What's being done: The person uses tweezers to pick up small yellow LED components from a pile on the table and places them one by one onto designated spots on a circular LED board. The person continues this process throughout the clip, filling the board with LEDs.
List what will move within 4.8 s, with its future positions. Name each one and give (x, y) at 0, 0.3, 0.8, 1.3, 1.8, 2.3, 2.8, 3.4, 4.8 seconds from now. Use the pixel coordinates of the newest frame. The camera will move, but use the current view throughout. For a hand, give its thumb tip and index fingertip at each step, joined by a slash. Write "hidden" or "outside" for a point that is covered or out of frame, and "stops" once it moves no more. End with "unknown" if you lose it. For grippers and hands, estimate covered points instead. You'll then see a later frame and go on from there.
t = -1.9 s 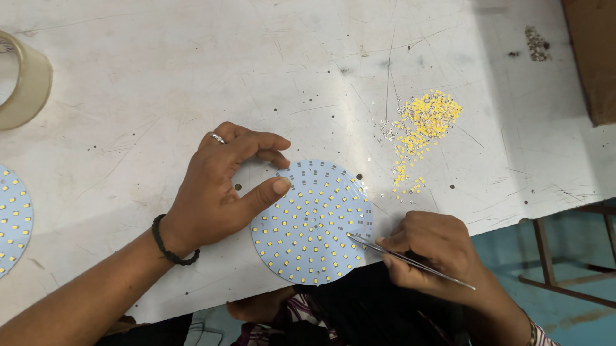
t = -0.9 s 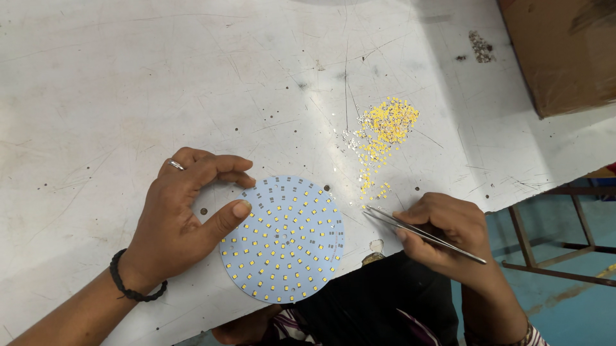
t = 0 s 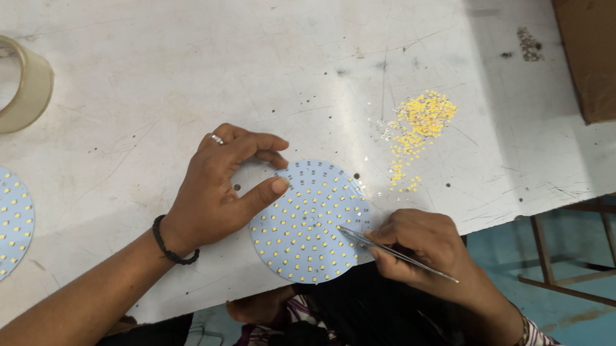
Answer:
metal tweezers: (398, 255) (457, 222) (448, 230) (422, 253) (464, 222) (461, 222) (436, 230) (466, 208) (459, 212)
right hand: (370, 252)/(377, 241) (422, 218)/(425, 209) (417, 226)/(421, 216) (390, 254)/(396, 245) (436, 214)/(443, 206) (435, 215)/(439, 206) (410, 238)/(410, 227) (438, 202)/(442, 195) (429, 210)/(434, 201)

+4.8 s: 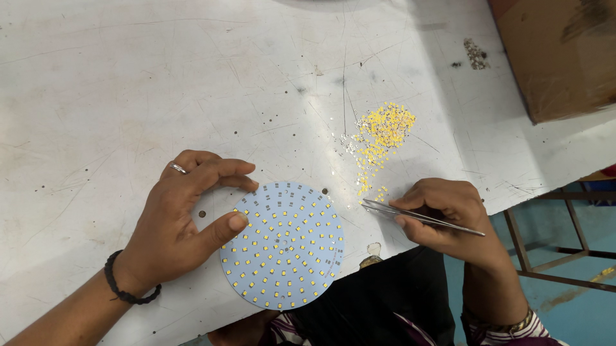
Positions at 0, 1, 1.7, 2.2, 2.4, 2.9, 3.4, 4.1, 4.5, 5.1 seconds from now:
metal tweezers: (424, 218) (402, 258) (432, 223) (427, 218) (424, 218) (396, 281) (429, 271) (436, 228) stops
right hand: (396, 219)/(400, 209) (380, 259)/(387, 250) (404, 217)/(405, 207) (401, 215)/(403, 204) (400, 214)/(401, 202) (368, 275)/(377, 267) (393, 252)/(401, 247) (409, 221)/(416, 211) (409, 221)/(417, 213) (411, 224)/(417, 216)

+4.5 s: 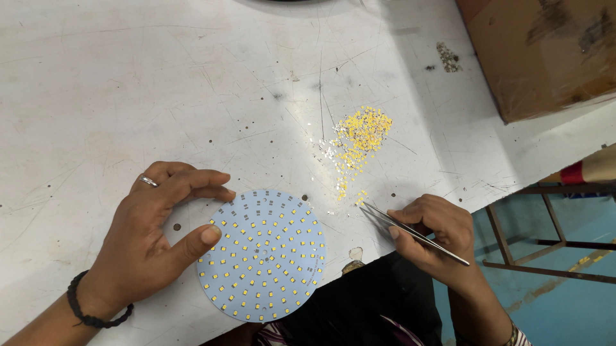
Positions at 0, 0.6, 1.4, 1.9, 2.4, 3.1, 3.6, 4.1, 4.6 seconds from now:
metal tweezers: (416, 235) (415, 235) (370, 280) (358, 288) (380, 276) (441, 184) (409, 233) (398, 226) (442, 244)
round pale blue LED board: (261, 256) (261, 254) (260, 246) (261, 248) (269, 244) (303, 183) (240, 240) (242, 221) (249, 213)
left hand: (223, 231)/(223, 181) (224, 232)/(223, 181) (230, 224)/(229, 175) (230, 227)/(227, 178) (214, 222)/(213, 178) (166, 129)/(192, 122) (145, 167)/(139, 133) (120, 190)/(148, 156) (167, 166)/(177, 139)
right hand: (390, 226)/(398, 218) (391, 229)/(397, 220) (341, 275)/(349, 265) (330, 280)/(338, 267) (350, 270)/(353, 258) (422, 178)/(400, 185) (408, 235)/(389, 239) (398, 222)/(380, 229) (435, 251)/(421, 246)

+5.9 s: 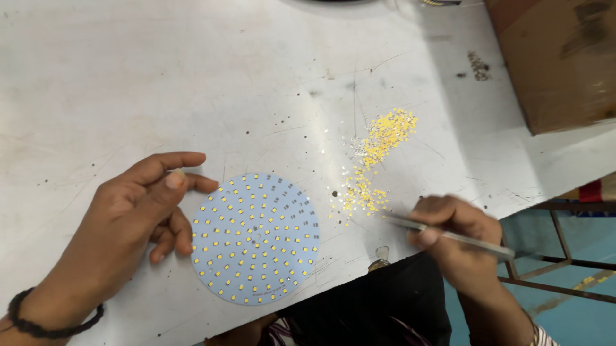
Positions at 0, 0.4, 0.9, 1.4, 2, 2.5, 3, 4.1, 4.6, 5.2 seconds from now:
metal tweezers: (448, 235) (402, 251) (396, 252) (388, 276) (376, 312) (360, 324) (377, 252) (374, 253) (377, 251) (392, 266)
round pale blue LED board: (255, 238) (252, 236) (252, 238) (254, 242) (255, 253) stops
left hand: (178, 173)/(198, 165) (184, 178)/(200, 167) (198, 177)/(210, 166) (218, 198)/(205, 161) (236, 214)/(227, 162) (232, 222)/(226, 168) (229, 222)/(222, 170) stops
right hand: (417, 230)/(415, 225) (376, 247)/(385, 237) (370, 249)/(378, 236) (357, 264)/(364, 255) (346, 299)/(356, 292) (333, 306)/(343, 301) (353, 243)/(358, 228) (351, 242)/(356, 229) (354, 240)/(358, 226) (359, 259)/(363, 248)

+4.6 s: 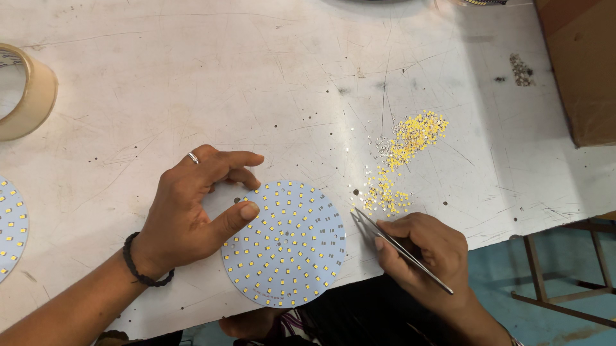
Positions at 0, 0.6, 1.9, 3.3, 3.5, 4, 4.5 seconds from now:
metal tweezers: (403, 251) (417, 268) (425, 244) (483, 235) (483, 204) (410, 269) (396, 274)
right hand: (380, 237)/(385, 224) (383, 258)/(389, 247) (399, 240)/(406, 227) (462, 230)/(456, 231) (506, 208)/(499, 221) (388, 262)/(393, 254) (367, 270)/(373, 261)

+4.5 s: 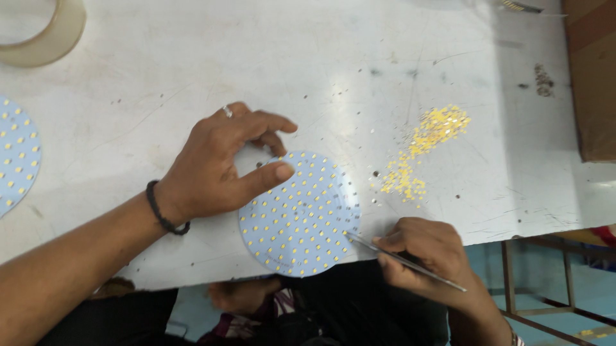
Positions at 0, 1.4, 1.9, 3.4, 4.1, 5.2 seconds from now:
metal tweezers: (406, 261) (417, 248) (429, 227) (403, 238) (438, 231) (429, 225)
left hand: (293, 176)/(290, 135) (293, 180)/(297, 129) (294, 183)/(300, 130) (296, 193)/(304, 136) stops
right hand: (377, 256)/(384, 247) (392, 237)/(396, 229) (406, 219)/(411, 207) (377, 241)/(377, 229) (417, 212)/(425, 205) (403, 221)/(408, 211)

